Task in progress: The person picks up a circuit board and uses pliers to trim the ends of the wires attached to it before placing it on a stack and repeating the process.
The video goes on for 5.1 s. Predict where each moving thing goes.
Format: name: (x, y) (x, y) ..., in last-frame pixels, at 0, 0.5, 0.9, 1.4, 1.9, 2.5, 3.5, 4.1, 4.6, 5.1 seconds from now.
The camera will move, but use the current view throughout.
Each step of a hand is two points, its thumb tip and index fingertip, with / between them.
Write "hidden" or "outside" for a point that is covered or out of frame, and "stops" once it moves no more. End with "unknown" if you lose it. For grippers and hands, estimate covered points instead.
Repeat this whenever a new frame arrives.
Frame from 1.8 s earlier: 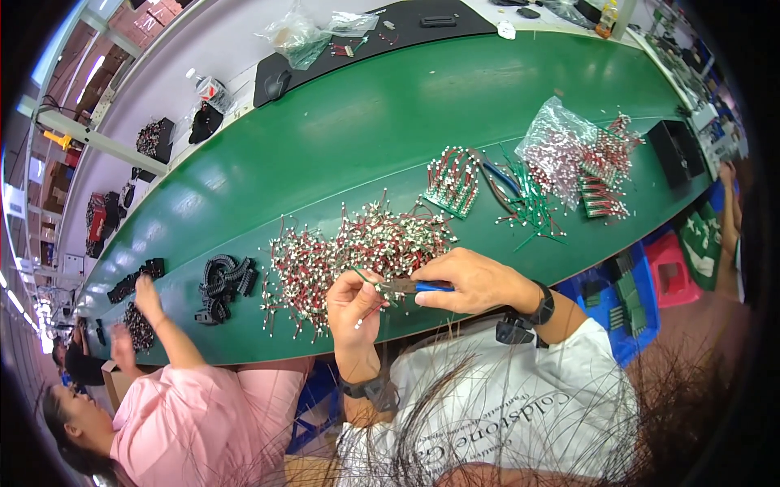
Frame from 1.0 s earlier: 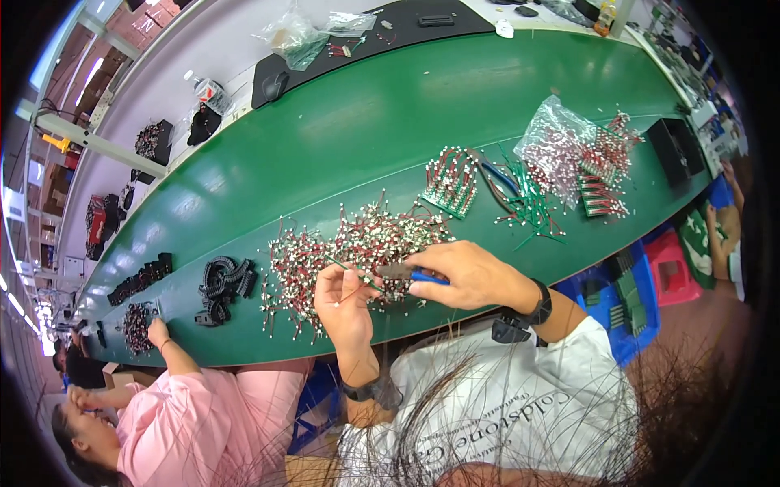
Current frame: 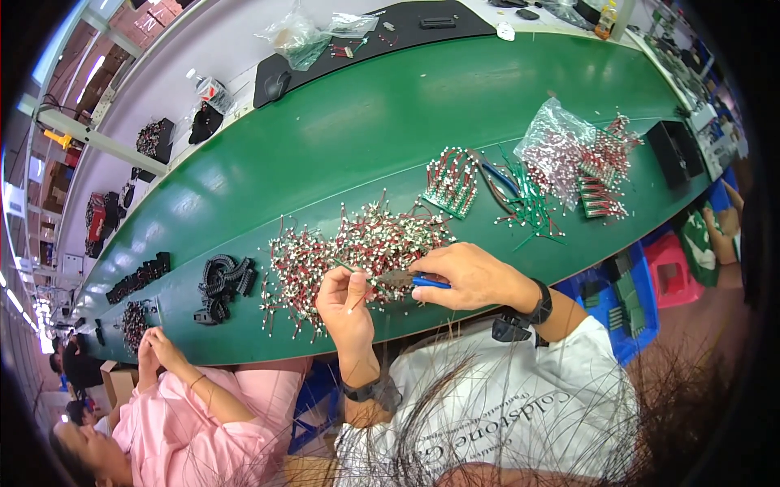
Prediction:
blue-handled pliers: (413, 280) (414, 282) (419, 287) (409, 259) (440, 284) (546, 261) (564, 212) (529, 290) (522, 270) (526, 276)
green circuit board panel with red wires: (451, 185) (451, 185) (451, 185) (451, 185) (451, 185) (451, 185) (438, 156) (500, 260) (476, 289) (471, 288)
narrow circuit strip with red wires: (357, 274) (359, 275) (372, 286) (330, 294) (403, 284) (504, 249) hidden (552, 237) stops
left hand: (355, 270)/(354, 270) (359, 272)/(356, 271) (364, 280)/(364, 277) (316, 288)/(317, 286) (412, 282)/(405, 279) (488, 252)/(489, 236) (446, 185)/(435, 119) (503, 266)/(471, 226) (444, 265)/(469, 247) (447, 269)/(470, 251)
right hand: (420, 297)/(418, 274) (421, 298)/(418, 277) (427, 303)/(420, 285) (416, 274)/(419, 258) (430, 300)/(430, 282) (532, 256)/(535, 254) (558, 217)/(576, 208) (515, 290)/(528, 274) (507, 283)/(505, 270) (522, 290)/(519, 264)

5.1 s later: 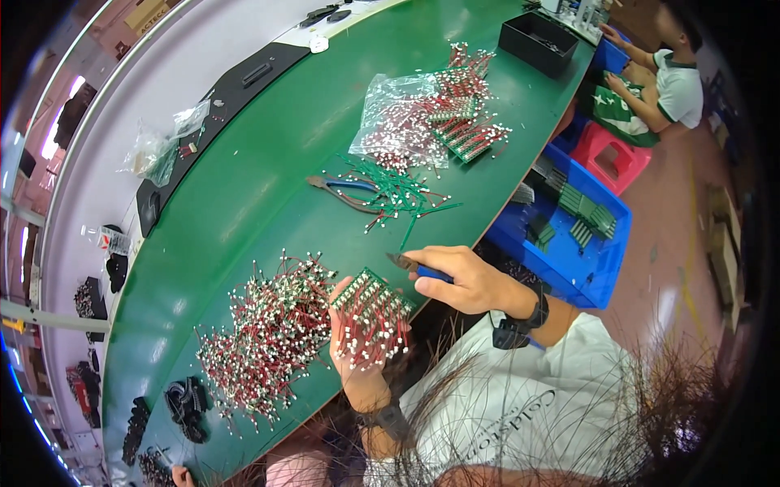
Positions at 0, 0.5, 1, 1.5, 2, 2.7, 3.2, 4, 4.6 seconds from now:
blue-handled pliers: (419, 269) (421, 287) (415, 284) (413, 289) (415, 299) (413, 301) (410, 275) (415, 263) (418, 268)
green circuit board panel with red wires: (370, 314) (372, 317) (369, 317) (369, 317) (371, 325) (371, 323) (369, 298) (364, 286) (364, 289)
left hand: (330, 310)/(350, 277) (341, 318)/(341, 285) (341, 314)/(337, 286) (338, 310)/(340, 287) (340, 315)/(341, 294) (334, 310)/(343, 290) (332, 292)/(341, 273) (325, 279)/(331, 263) (328, 281)/(336, 266)
right hand: (421, 287)/(405, 261) (426, 303)/(413, 277) (420, 299)/(412, 278) (418, 303)/(409, 286) (420, 308)/(411, 306) (415, 303)/(430, 324) (414, 287)/(408, 275) (422, 275)/(419, 265) (425, 279)/(421, 274)

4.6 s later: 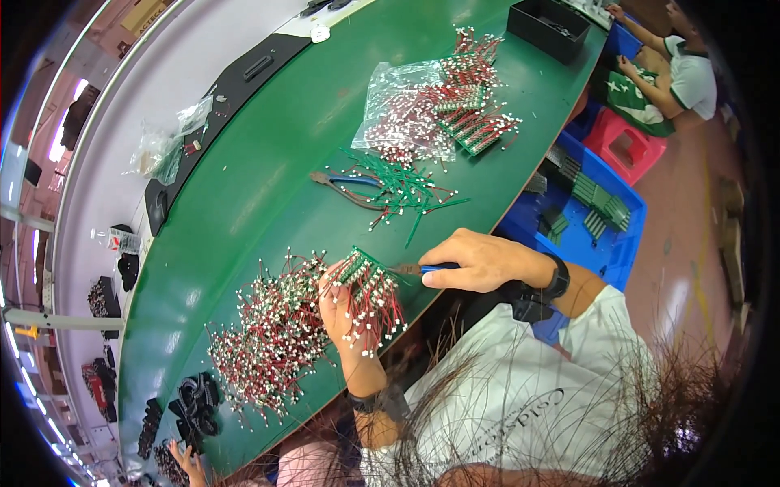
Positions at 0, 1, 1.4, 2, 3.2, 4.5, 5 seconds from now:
blue-handled pliers: (422, 268) (452, 210) (449, 226) (398, 264) (251, 325) (245, 298) (251, 317)
green circuit board panel with red wires: (368, 289) (386, 261) (381, 286) stops
narrow circuit strip with red wires: hidden hidden (399, 225) (327, 291) (235, 359) (248, 348) (239, 344)
left hand: (331, 281)/(340, 265) (362, 242)/(357, 229) (337, 258)/(316, 235) (307, 302)/(302, 293) (245, 360)/(235, 355) (262, 346)/(234, 345) (253, 342)/(220, 362)
right hand: (429, 281)/(425, 273) (454, 220)/(447, 218) (450, 238)/(443, 222) (403, 278)/(382, 243) (263, 341)/(244, 323) (250, 326)/(248, 317) (254, 334)/(245, 323)

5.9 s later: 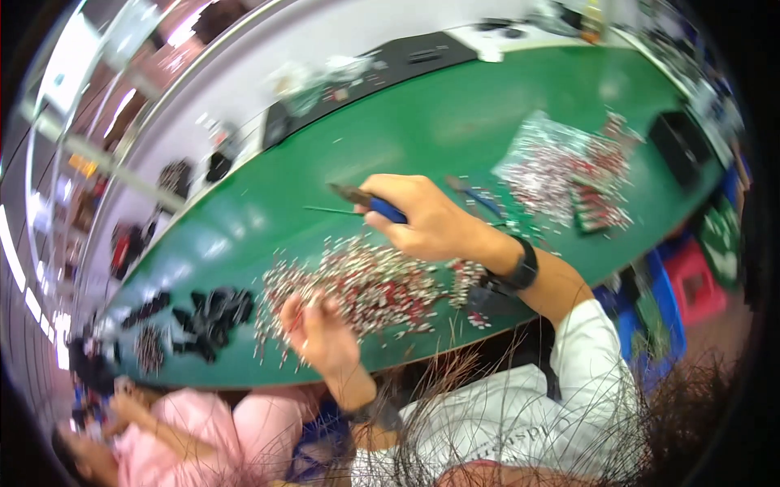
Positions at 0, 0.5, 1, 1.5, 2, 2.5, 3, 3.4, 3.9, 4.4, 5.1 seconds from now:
blue-handled pliers: (372, 202) (511, 194) (376, 274) (369, 259) (369, 277) (365, 301) (373, 307) (372, 270) (360, 270) (378, 274) (374, 265)
narrow circuit strip with red wires: (314, 304) (370, 304) (359, 305) (358, 293) (327, 316) (328, 319) (331, 324) (311, 321) (317, 296) (357, 276) (345, 299)
left hand: (309, 310)/(292, 298) (373, 310)/(356, 288) (372, 307)/(360, 284) (374, 290)/(362, 276) (339, 302)/(329, 299) (336, 313)/(326, 311) (344, 319)/(332, 319) (330, 301)/(320, 295) (305, 299)/(305, 276) (352, 283)/(354, 248) (361, 298)/(339, 293)
right hand: (369, 216)/(367, 200) (517, 202)/(522, 192) (375, 302)/(371, 292) (372, 281)/(369, 273) (371, 294)/(366, 278) (371, 313)/(376, 303) (379, 316)/(395, 315) (378, 282)/(377, 269) (371, 285)/(361, 263) (382, 292)/(363, 271) (369, 295)/(361, 276)

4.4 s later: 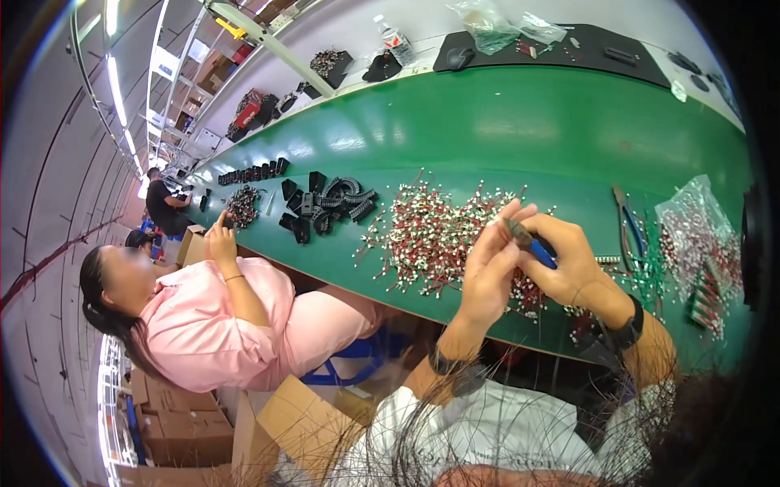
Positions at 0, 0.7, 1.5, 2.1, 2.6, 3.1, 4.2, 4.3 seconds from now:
blue-handled pliers: (531, 243) (531, 232) (536, 235) (517, 250) (502, 265) (502, 268) (526, 239) (528, 236)
narrow circuit strip with red wires: (509, 234) (487, 249) (496, 259) (474, 254) (456, 259) (457, 266) hidden hidden
left hand: (504, 238)/(516, 205) (500, 256)/(484, 241) (515, 269)/(505, 251) (483, 262)/(475, 242) (462, 262)/(455, 252) (465, 265)/(460, 255) (445, 244)/(427, 225) (448, 243)/(424, 219)
right hand: (525, 262)/(520, 232) (513, 259)/(513, 236) (520, 255)/(516, 235) (512, 267)/(506, 253) (502, 278)/(501, 270) (503, 282)/(507, 275) (527, 251)/(529, 227) (531, 248)/(534, 223)

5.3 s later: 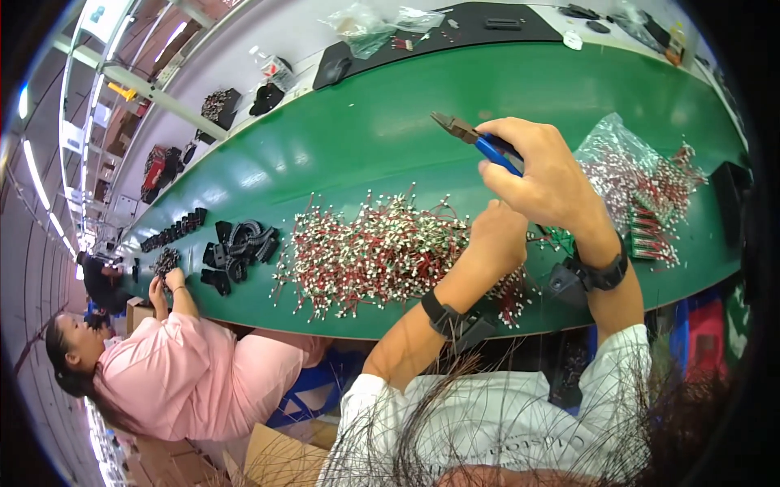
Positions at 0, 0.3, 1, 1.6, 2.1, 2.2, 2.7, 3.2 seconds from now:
blue-handled pliers: (480, 142) (481, 141) (441, 204) (413, 211) (417, 224) (423, 226) (413, 242) (414, 241)
narrow circuit strip with red wires: hidden (508, 219) (414, 262) (401, 255) (338, 250) (346, 245) (362, 250) (362, 252)
left hand: (516, 238)/(518, 220) (518, 220)/(510, 191) (406, 235)/(410, 204) (388, 278)/(381, 223) (348, 243)/(334, 228) (356, 241)/(342, 227) (375, 248)/(362, 238) (377, 249)/(364, 242)
right hand: (489, 167)/(485, 131) (489, 167)/(486, 130) (440, 246)/(418, 224) (413, 253)/(406, 229) (416, 246)/(405, 223) (422, 247)/(417, 230) (414, 258)/(423, 250) (416, 260)/(420, 245)

